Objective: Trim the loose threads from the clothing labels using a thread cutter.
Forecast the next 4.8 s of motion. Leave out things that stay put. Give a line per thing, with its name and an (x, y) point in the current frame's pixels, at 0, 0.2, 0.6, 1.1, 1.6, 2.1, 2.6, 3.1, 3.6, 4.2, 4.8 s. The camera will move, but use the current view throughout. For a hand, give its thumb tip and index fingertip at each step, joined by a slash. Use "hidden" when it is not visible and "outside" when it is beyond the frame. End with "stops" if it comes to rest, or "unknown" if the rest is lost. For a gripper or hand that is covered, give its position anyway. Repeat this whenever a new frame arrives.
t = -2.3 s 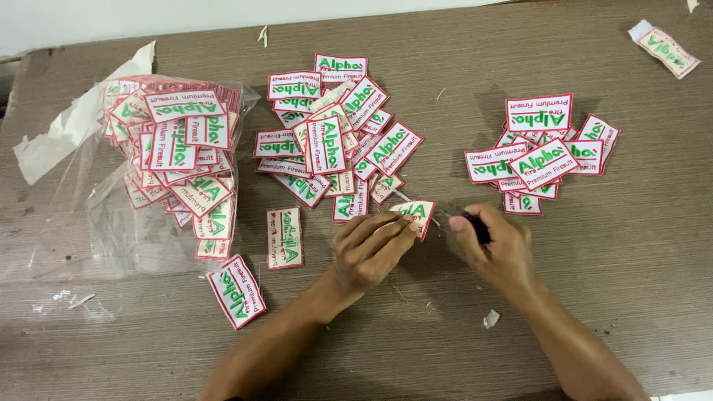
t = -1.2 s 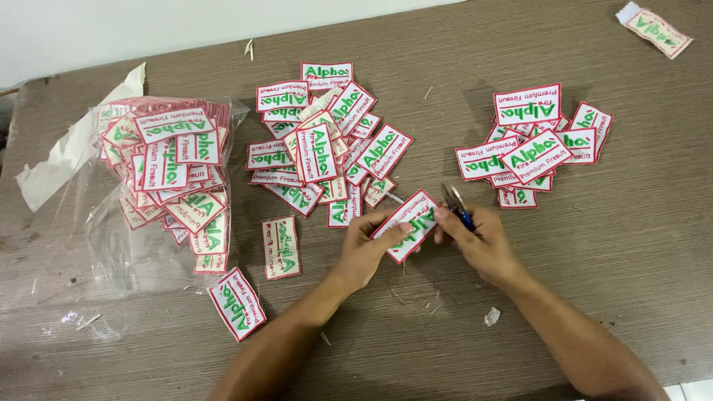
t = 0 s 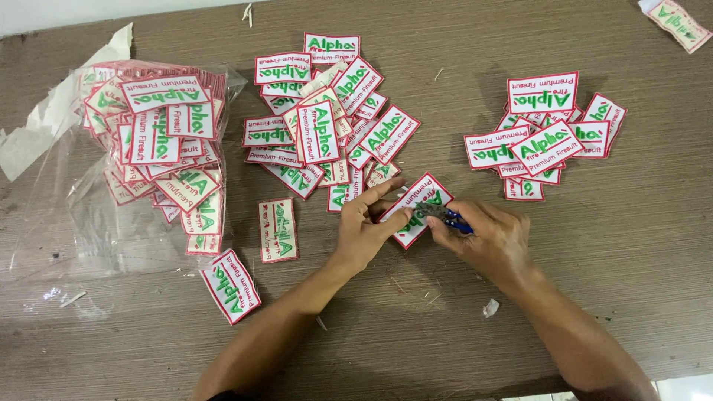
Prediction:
red-bordered Alpha clothing label: (414, 212) (415, 211) (428, 229) (425, 223) (412, 232) (408, 230) (409, 234) (406, 232) (405, 230) (404, 232) (405, 236)
blue-handled thread cutter: (446, 216) (450, 217) (463, 211) (481, 188) (475, 193) (453, 208) (455, 209) (449, 216) (453, 222) (455, 225) (454, 230)
left hand: (415, 212)/(405, 175) (414, 211)/(404, 174) (425, 230)/(426, 197) (418, 221)/(420, 198) (422, 218)/(420, 205) (419, 212)/(419, 201) (421, 215)/(421, 203) (417, 213)/(417, 191) (416, 211)/(414, 188) (417, 214)/(419, 193) (420, 227)/(423, 195)
right hand: (429, 217)/(449, 211) (431, 213)/(449, 212) (430, 214)/(442, 210) (462, 183)/(467, 195) (450, 194)/(450, 214) (440, 207)/(456, 196) (445, 210)/(456, 204) (439, 215)/(458, 208) (438, 226)/(457, 215) (444, 229)/(462, 219) (441, 234)/(462, 223)

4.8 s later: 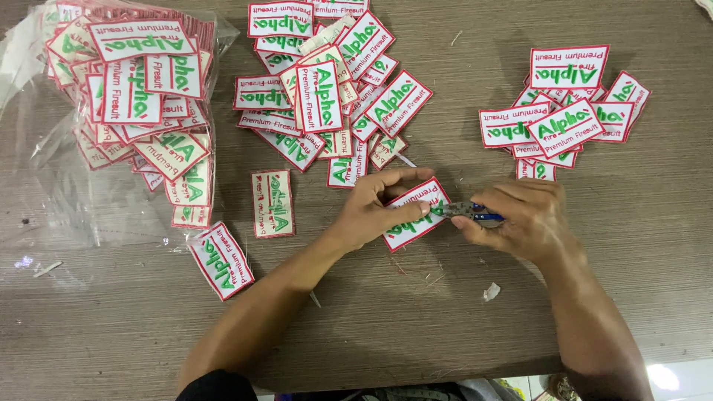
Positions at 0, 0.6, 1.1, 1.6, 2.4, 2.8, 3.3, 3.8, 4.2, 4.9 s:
blue-handled thread cutter: (466, 211) (461, 211) (482, 210) (448, 228) (544, 169) (466, 193) (460, 195) (462, 191) (472, 203) (471, 203)
left hand: (431, 207)/(434, 171) (423, 208)/(430, 181) (422, 209)/(431, 176) (426, 217)/(430, 174) (427, 208)/(434, 192) (422, 198)/(426, 179) (422, 201)/(429, 186) (424, 202)/(430, 186) (423, 198)/(429, 173) (426, 202)/(432, 172)
right hand: (452, 215)/(474, 203) (451, 214)/(473, 206) (463, 210)/(475, 212) (454, 220)/(441, 204) (537, 167)/(506, 186) (456, 194)/(472, 177) (449, 193)/(464, 181) (460, 189)/(471, 182) (460, 204)/(476, 194) (455, 205)/(471, 195)

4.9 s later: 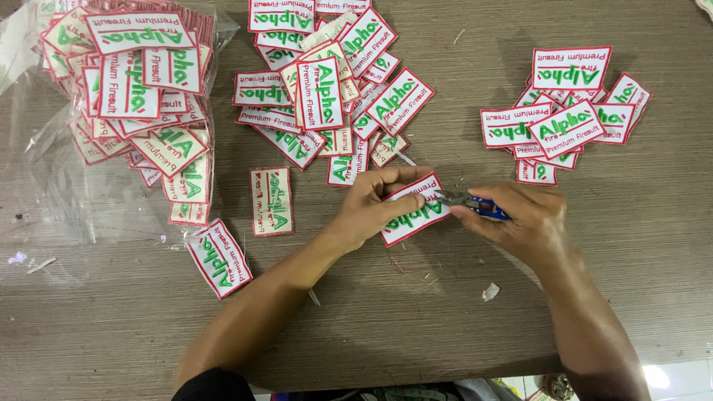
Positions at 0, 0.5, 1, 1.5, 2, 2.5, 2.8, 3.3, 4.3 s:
red-bordered Alpha clothing label: (412, 209) (410, 205) (413, 209) (424, 213) (415, 213) (419, 208) (425, 185) (412, 172) (418, 170)
blue-handled thread cutter: (471, 203) (464, 203) (449, 209) (519, 176) (444, 210) (493, 208) (491, 178) (468, 192) (465, 199)
left hand: (426, 200)/(432, 171) (420, 194)/(424, 170) (423, 200)/(427, 172) (429, 203)/(431, 182) (429, 202)/(432, 165) (426, 194)/(426, 178) (436, 216)/(435, 188) (418, 193)/(416, 178) (428, 188)/(425, 179)
right hand: (456, 204)/(471, 195) (452, 202)/(472, 193) (438, 206)/(444, 190) (514, 160)/(514, 163) (437, 203)/(442, 193) (458, 204)/(458, 186) (461, 173)/(458, 190) (450, 193)/(469, 181) (450, 206)/(470, 193)

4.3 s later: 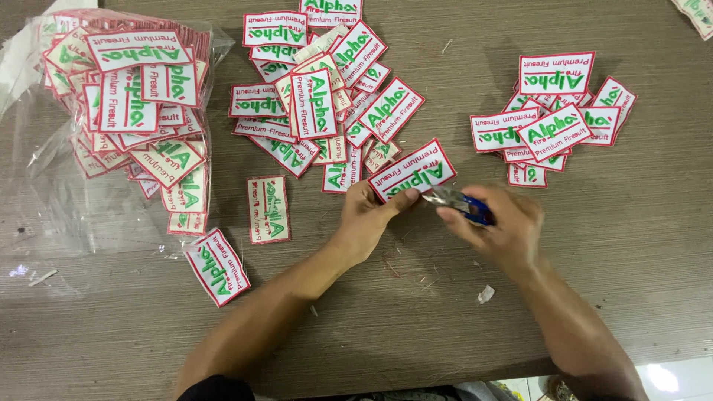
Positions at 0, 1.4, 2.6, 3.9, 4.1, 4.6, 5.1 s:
red-bordered Alpha clothing label: (412, 175) (426, 192) (416, 187) (422, 188) stops
blue-handled thread cutter: (459, 203) (512, 165) (495, 168) (443, 194) stops
left hand: (422, 192)/(419, 184) (431, 195)/(421, 206) (409, 177)/(408, 163) (409, 178)/(400, 147) (406, 179)/(398, 148) (416, 186)/(402, 151) (414, 188)/(404, 157)
right hand: (445, 209)/(464, 197) (493, 155)/(466, 169) (503, 177)/(487, 170) (432, 198)/(452, 193) (433, 197)/(454, 194) (435, 198)/(456, 197) (432, 202)/(455, 202)

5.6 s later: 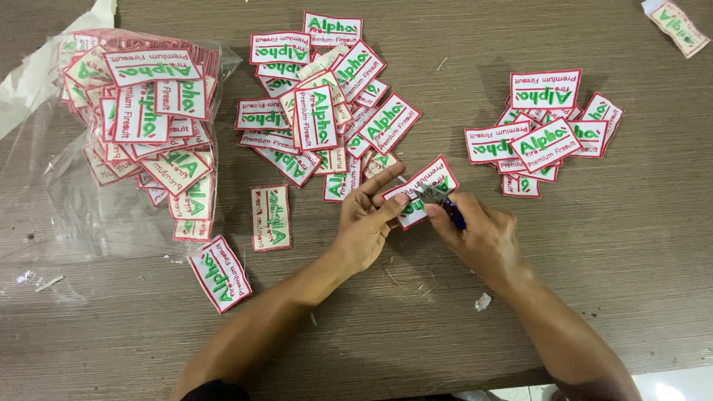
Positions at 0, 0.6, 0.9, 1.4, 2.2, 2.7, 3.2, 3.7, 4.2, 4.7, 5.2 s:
red-bordered Alpha clothing label: (421, 193) (424, 197) (416, 208) (418, 193) (427, 187) (418, 180) (417, 182) (420, 186) stops
blue-handled thread cutter: (442, 203) (462, 200) (466, 206) (466, 191) (468, 201) (452, 199) (451, 203) (453, 204) (452, 206) (443, 211) (451, 211)
left hand: (405, 197)/(399, 168) (412, 198)/(410, 168) (422, 211)/(415, 173) (416, 197)/(414, 187) (425, 208)/(426, 202) (418, 198)/(416, 190) (410, 197)/(405, 174) (418, 211)/(402, 171) (413, 210)/(398, 175) (421, 215)/(408, 178) (419, 212)/(403, 170)
right hand: (431, 207)/(450, 209) (447, 193)/(455, 204) (441, 203)/(454, 210) (440, 192)/(447, 213) (431, 198)/(436, 202) (445, 205)/(457, 193) (434, 203)/(460, 196) (439, 208)/(461, 196) (437, 208)/(460, 202) (429, 213)/(451, 202) (437, 214)/(461, 206)

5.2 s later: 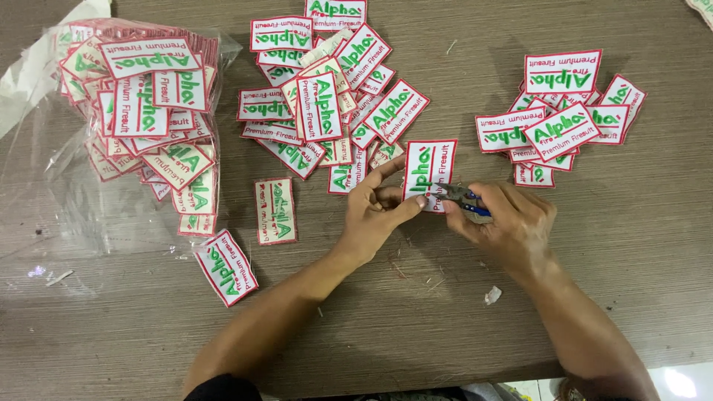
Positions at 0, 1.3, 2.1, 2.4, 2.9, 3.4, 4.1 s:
red-bordered Alpha clothing label: (429, 177) (440, 179) (444, 188) (433, 196) (432, 193) (430, 194) (385, 175)
blue-handled thread cutter: (461, 199) (479, 198) (482, 197) (471, 203) (479, 192) (477, 194) (454, 191)
left hand: (428, 200)/(410, 157) (366, 158)/(387, 174) (393, 173)/(407, 158) (418, 186)/(419, 187) (414, 182)/(414, 183) (434, 213)/(429, 209) (409, 188)/(399, 176)
right hand: (447, 203)/(472, 194) (456, 192)/(457, 200) (456, 188)/(463, 207) (448, 200)/(453, 215) (458, 185)/(457, 204) (451, 189)/(451, 198) (448, 189)/(449, 199)

